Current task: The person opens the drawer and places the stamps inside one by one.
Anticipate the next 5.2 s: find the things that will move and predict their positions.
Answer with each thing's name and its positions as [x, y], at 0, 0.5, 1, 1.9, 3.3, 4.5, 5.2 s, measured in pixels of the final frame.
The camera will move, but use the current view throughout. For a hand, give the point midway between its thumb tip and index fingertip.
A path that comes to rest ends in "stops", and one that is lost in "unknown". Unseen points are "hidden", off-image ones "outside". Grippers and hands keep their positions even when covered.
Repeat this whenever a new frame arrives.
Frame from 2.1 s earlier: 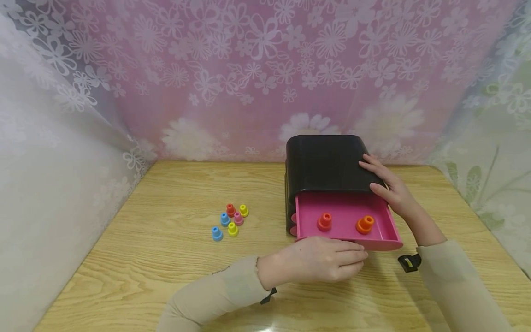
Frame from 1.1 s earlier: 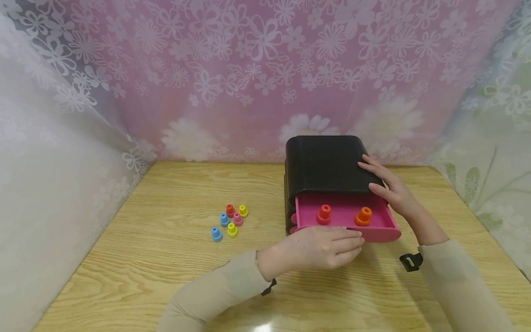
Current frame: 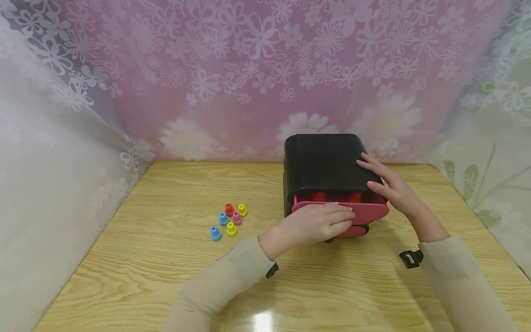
pink drawer with black knob: [292, 217] [292, 217] [292, 217] [292, 217] [292, 217] [347, 217] [346, 217]
left hand: [348, 224] [346, 217] [346, 214] [346, 213] [345, 227] [339, 228] [340, 227]

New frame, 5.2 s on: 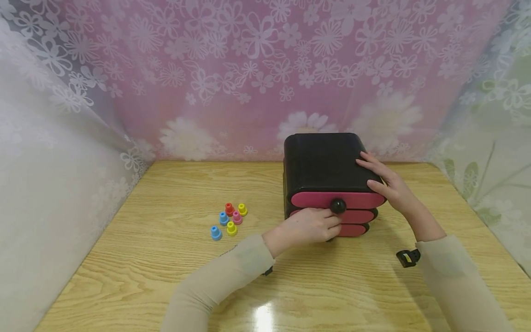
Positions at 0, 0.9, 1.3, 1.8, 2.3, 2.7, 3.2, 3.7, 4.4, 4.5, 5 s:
pink drawer with black knob: [346, 216] [339, 225] [338, 229] [339, 232] stops
left hand: [340, 226] [347, 245] [352, 258] [352, 265] [347, 268] [346, 270] [347, 270] [335, 259] [298, 237] [292, 232] [258, 218]

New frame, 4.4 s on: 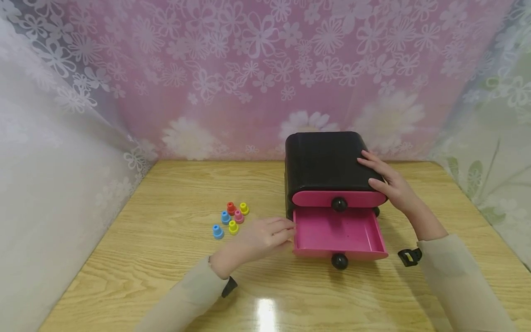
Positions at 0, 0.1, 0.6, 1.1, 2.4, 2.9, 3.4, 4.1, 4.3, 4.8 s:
small blue stamp: [225, 217] [225, 217] [225, 217] [225, 217] [225, 217] [226, 217] [226, 217] [223, 213] [225, 211] [238, 211]
left hand: [299, 236] [293, 231] [259, 217] [241, 217] [233, 211] [233, 215] [233, 215] [231, 210] [232, 209] [245, 208]

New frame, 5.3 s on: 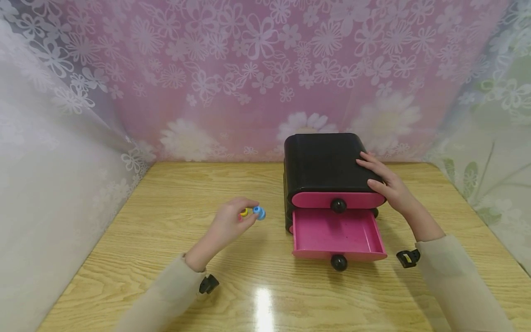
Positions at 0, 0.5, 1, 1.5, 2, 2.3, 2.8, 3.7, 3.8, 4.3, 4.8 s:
small blue stamp: [259, 213] [285, 210] [312, 215] [334, 225] [347, 230] [352, 235] [352, 237] [355, 237] stops
left hand: [265, 210] [292, 207] [318, 214] [341, 224] [355, 232] [360, 236] [359, 237] [363, 238] stops

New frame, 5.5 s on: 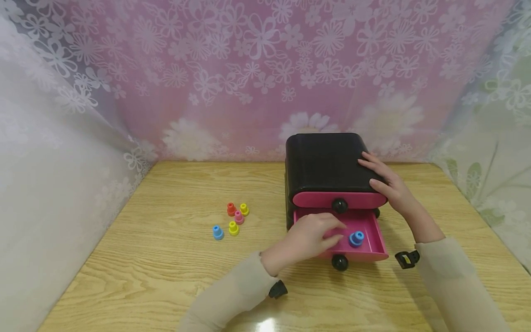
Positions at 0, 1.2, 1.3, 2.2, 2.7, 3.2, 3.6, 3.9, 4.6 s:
left hand: [348, 234] [284, 218] [278, 217] [251, 214] [248, 210] [247, 213] stops

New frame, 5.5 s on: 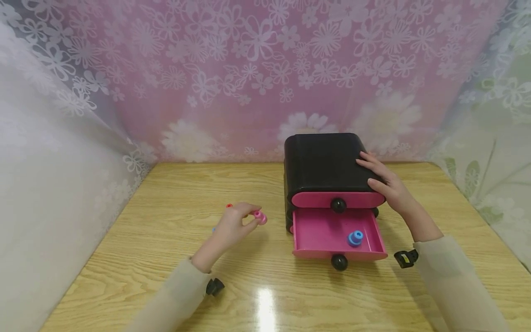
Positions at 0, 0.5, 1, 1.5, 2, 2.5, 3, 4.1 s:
small pink stamp: [261, 218] [275, 219] [294, 219] [316, 224] [333, 229] [334, 233] [333, 234] [332, 237]
left hand: [267, 214] [283, 215] [301, 217] [323, 224] [341, 229] [342, 233] [341, 235] [340, 237]

